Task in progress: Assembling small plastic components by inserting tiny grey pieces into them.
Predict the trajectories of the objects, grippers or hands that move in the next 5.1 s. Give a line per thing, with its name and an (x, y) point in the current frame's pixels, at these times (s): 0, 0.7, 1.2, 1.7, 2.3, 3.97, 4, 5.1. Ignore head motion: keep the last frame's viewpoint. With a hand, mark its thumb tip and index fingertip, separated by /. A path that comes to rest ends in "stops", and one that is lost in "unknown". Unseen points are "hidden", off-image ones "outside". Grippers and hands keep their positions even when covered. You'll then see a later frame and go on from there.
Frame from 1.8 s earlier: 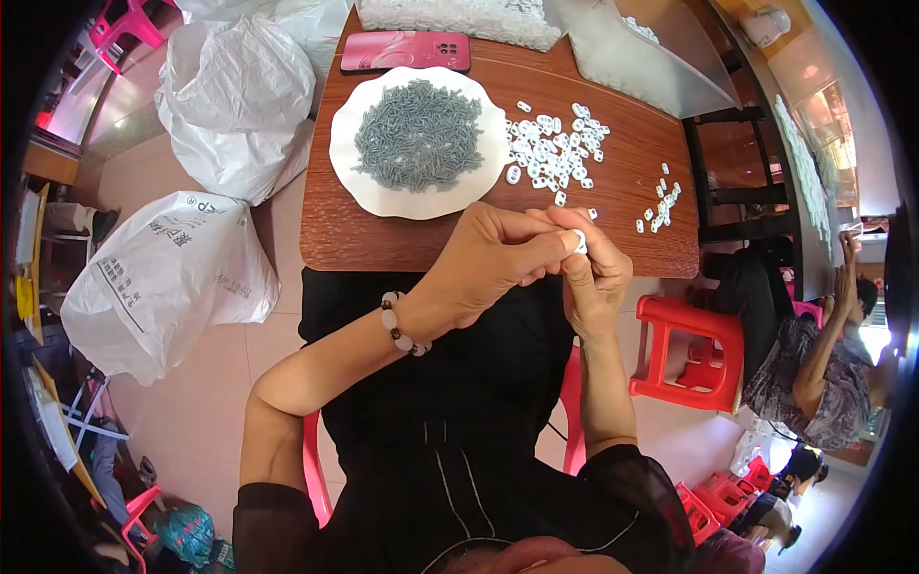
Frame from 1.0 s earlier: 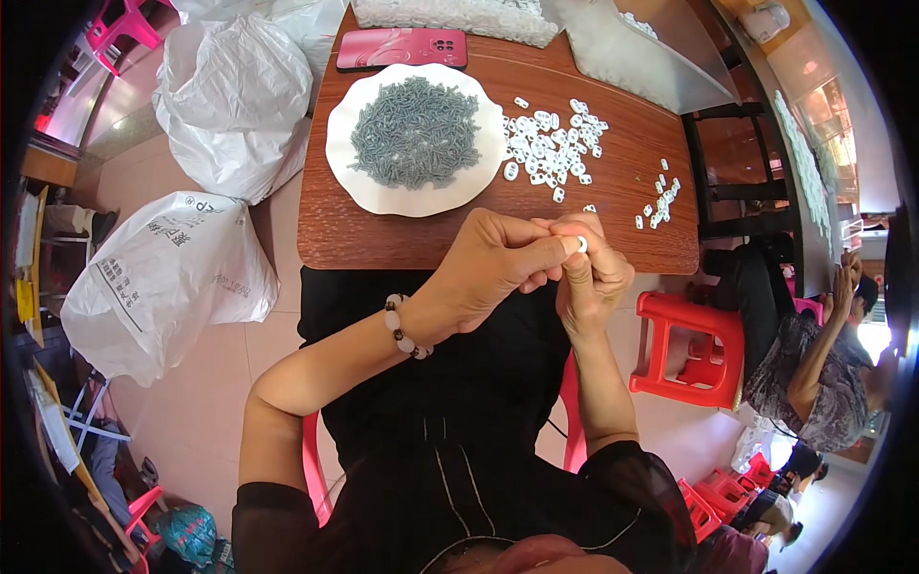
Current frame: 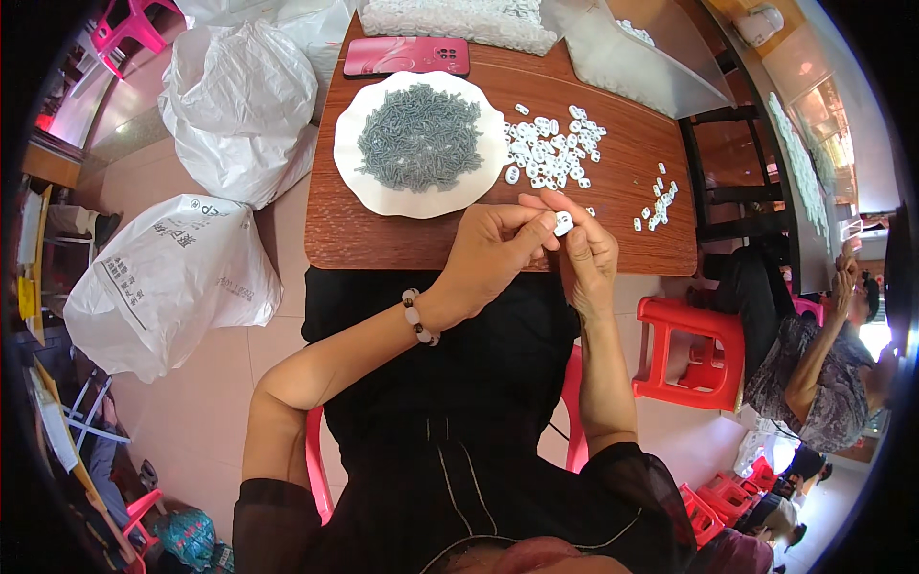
white plastic cord lock: (563, 222) (559, 223) (629, 153) hidden hidden hidden hidden hidden
left hand: (551, 218)/(553, 245) (548, 220)/(555, 242) (553, 219)/(567, 240) (559, 233)/(571, 251) (550, 226)/(564, 245) (553, 214)/(561, 230) stops
right hand: (582, 227)/(546, 193) (576, 226)/(544, 196) (637, 153)/(626, 130) (667, 41)/(667, 44) (564, 129)/(565, 117) (561, 229)/(559, 208) (562, 230)/(560, 209) (558, 153)/(558, 138)

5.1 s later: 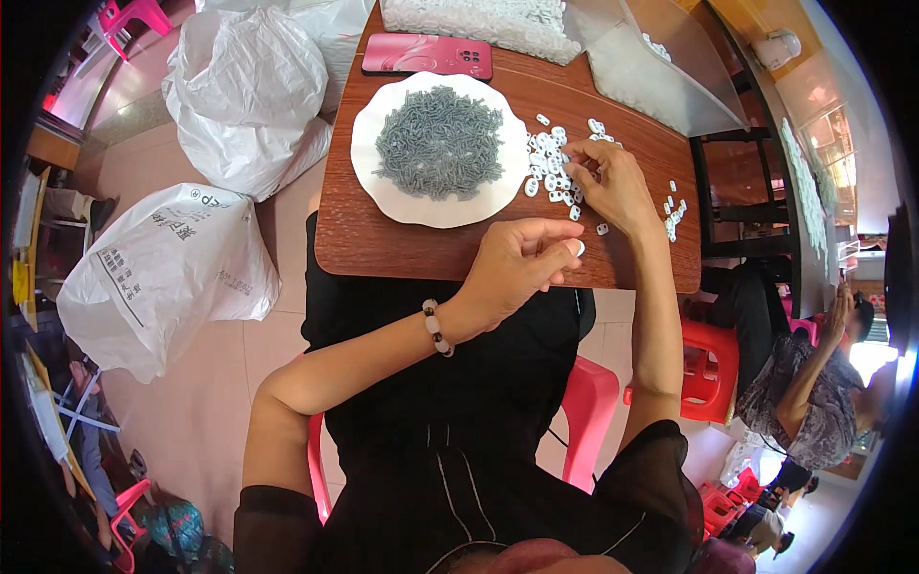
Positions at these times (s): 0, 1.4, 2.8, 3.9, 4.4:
small white plastic insert: hidden hidden (574, 224) (503, 115) (498, 119)
left hand: (575, 246)/(578, 240) (576, 244)/(576, 246) (573, 235)/(577, 238) (542, 181)/(544, 185) (456, 112)/(461, 109)
right hand: (576, 167)/(576, 152) (578, 159)/(577, 146) (580, 227)/(583, 219) (503, 120)/(504, 108) (498, 126)/(501, 121)

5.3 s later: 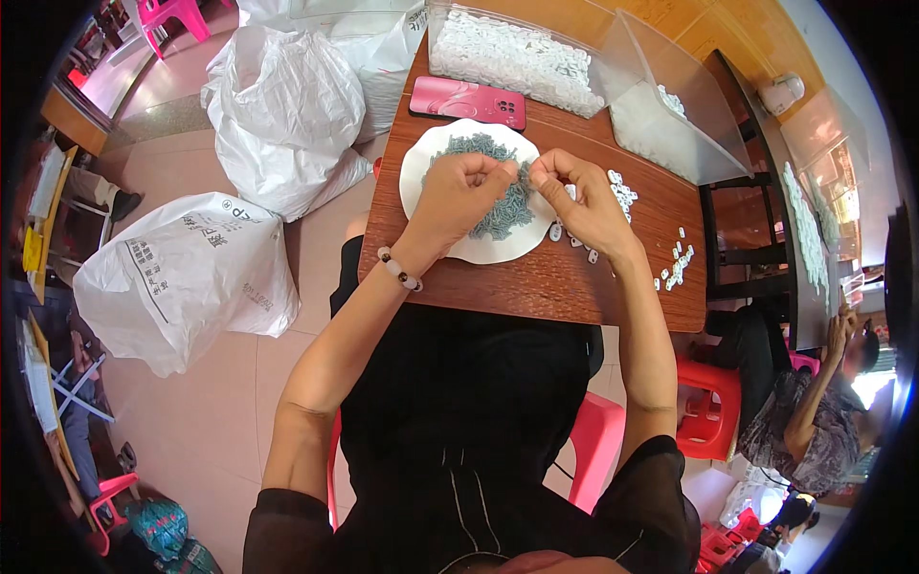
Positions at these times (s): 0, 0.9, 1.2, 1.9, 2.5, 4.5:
small white plastic insert: hidden (544, 191) (582, 238) (594, 277) (591, 275) (587, 274)
tiny grey spring: hidden (533, 189) (574, 236) (586, 277) stops
left hand: (514, 172)/(510, 182) (520, 182)/(515, 190) (567, 233)/(565, 236) (579, 271)/(570, 276) stops
right hand: (537, 176)/(537, 181) (543, 197)/(537, 188) (582, 243)/(575, 236) (602, 277)/(594, 279) (596, 277)/(592, 283) (594, 275)/(588, 280)

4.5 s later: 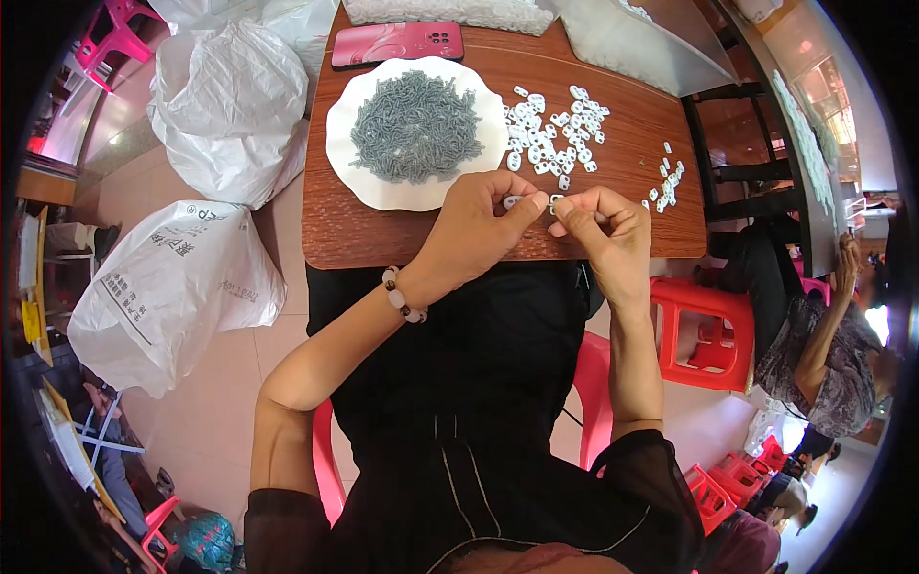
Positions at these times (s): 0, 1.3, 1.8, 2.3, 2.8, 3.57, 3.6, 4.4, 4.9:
white oval plastic shell: (513, 202) (509, 200) (508, 201) (532, 190) (545, 193) (545, 191) (543, 191) (549, 197) (548, 199)
small white plastic insert: (556, 204) (559, 202) (554, 206) (588, 191) (583, 200) (575, 203) stops
tiny grey spring: (549, 204) (549, 200) (563, 194) (576, 188) (571, 198) (563, 201) stops
left hand: (542, 201)/(535, 211) (543, 190)/(541, 206) (544, 201)/(537, 209) (533, 182)/(547, 179) (542, 192)/(550, 186) (535, 193)/(544, 185) (534, 192)/(543, 184) (541, 196)/(548, 187) (541, 197)/(549, 192)
right hand: (564, 204)/(559, 211) (567, 202)/(561, 208) (561, 207)/(556, 213) (595, 195)/(586, 199) (592, 204)/(582, 205) (583, 206)/(575, 211) stops

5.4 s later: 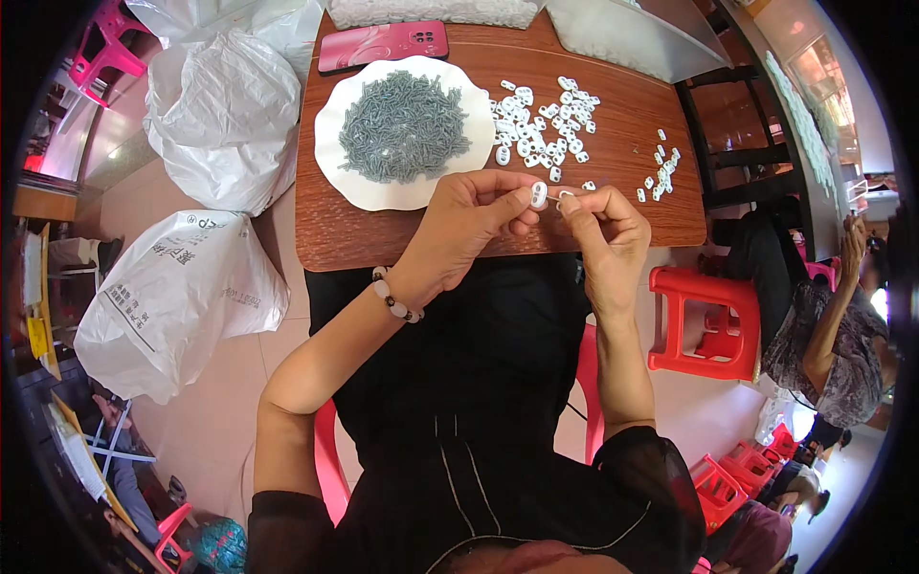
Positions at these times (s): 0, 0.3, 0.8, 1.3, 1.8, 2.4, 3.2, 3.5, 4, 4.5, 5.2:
white oval plastic shell: (538, 194) (539, 193) (539, 194) (539, 196) (539, 198) (541, 198) (549, 209) (554, 216) (560, 220) (557, 222) (549, 227)
small white plastic insert: (564, 198) (565, 199) (564, 198) (568, 199) (563, 201) (563, 202) (558, 218) (564, 225) (566, 228) (561, 229) (553, 234)
left hand: (530, 193)/(539, 185) (530, 192)/(538, 183) (532, 194)/(538, 183) (532, 194)/(540, 188) (530, 197)/(540, 192) (534, 198)/(540, 192) (541, 206)/(550, 205) (545, 214)/(547, 217) (548, 204)/(555, 213) (549, 208)/(552, 216) (547, 217)/(544, 233)
right hand: (569, 200)/(566, 212) (569, 200)/(567, 212) (568, 201)/(564, 210) (572, 203)/(567, 210) (568, 205)/(564, 213) (568, 206)/(567, 214) (557, 223)/(561, 193) (556, 240)/(551, 196) (554, 241)/(559, 201) (549, 239)/(555, 203) (542, 243)/(541, 197)

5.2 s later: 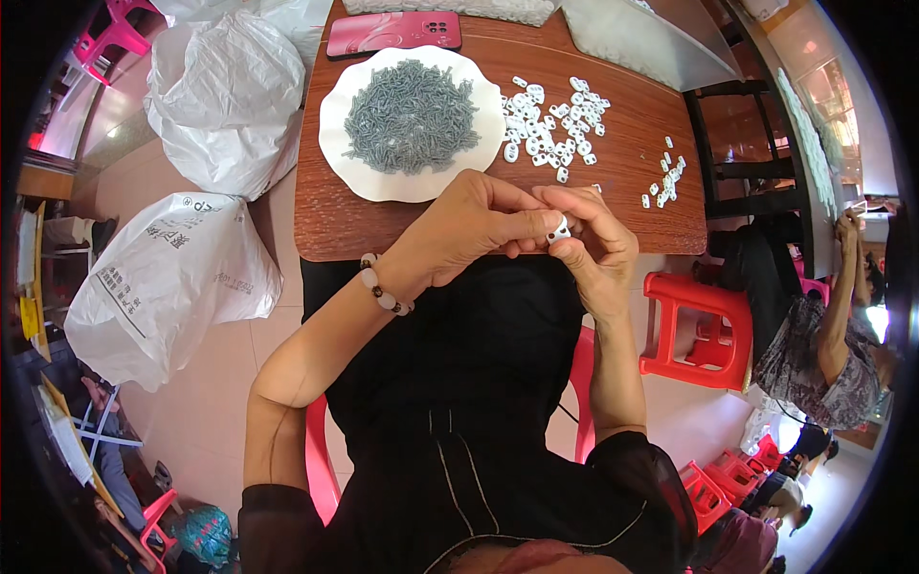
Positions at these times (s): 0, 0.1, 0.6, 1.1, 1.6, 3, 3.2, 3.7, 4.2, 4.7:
white oval plastic shell: (559, 228) (558, 230) (566, 235) (576, 236) (565, 212) (596, 197) (626, 182) hidden hidden hidden
left hand: (558, 218)/(553, 234) (556, 218)/(552, 235) (560, 229)/(556, 242) (573, 237)/(564, 252) (558, 200)/(561, 224) (562, 196)/(566, 207) (629, 326)/(614, 332) unknown
right hand: (550, 244)/(551, 197) (545, 250)/(545, 195) (553, 248)/(547, 207) (562, 245)/(554, 209) (573, 221)/(552, 178) (604, 200)/(584, 172) (633, 188)/(617, 160) (698, 67)/(681, 57) (667, 5)/(663, 3) (556, 91)/(553, 85)

